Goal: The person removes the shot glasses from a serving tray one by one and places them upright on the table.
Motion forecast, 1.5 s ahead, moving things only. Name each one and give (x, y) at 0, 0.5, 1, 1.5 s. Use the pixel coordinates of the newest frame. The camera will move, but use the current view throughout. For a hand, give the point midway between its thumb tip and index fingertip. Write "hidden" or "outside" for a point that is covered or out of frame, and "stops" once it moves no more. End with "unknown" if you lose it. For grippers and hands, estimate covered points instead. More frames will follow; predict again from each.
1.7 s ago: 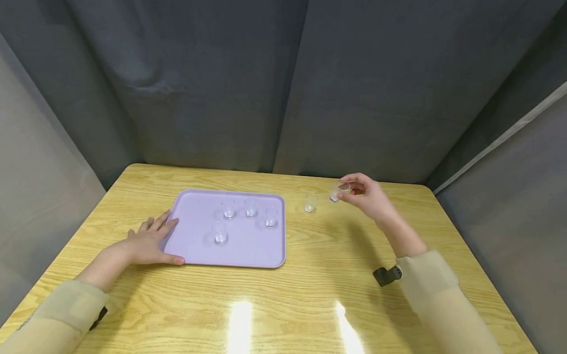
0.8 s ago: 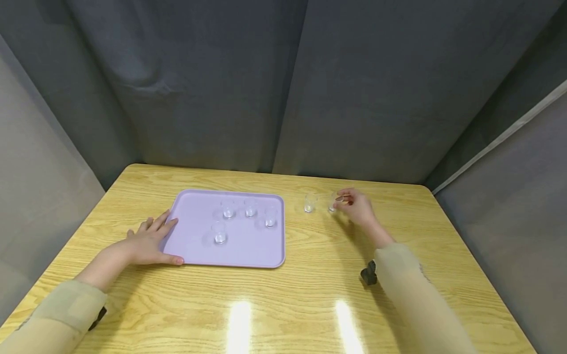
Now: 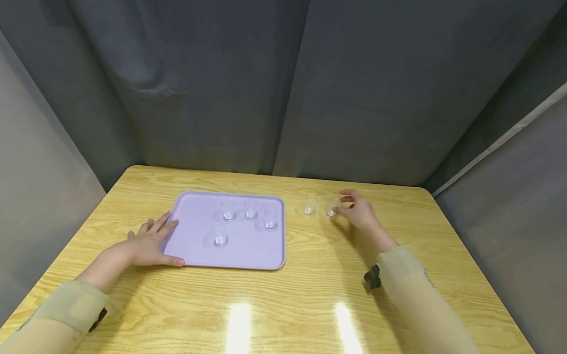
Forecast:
right hand: (344, 199) (347, 189) (341, 182) (320, 187)

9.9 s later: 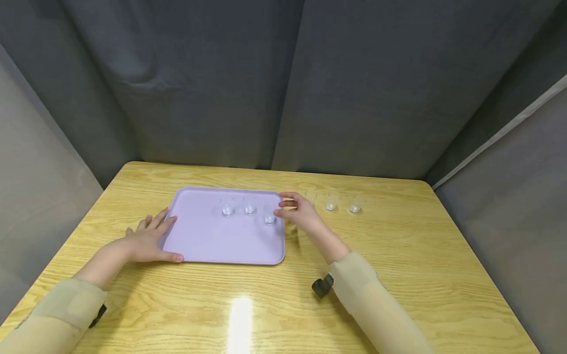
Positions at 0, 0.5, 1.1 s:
right hand: (285, 202) (277, 212) (278, 211)

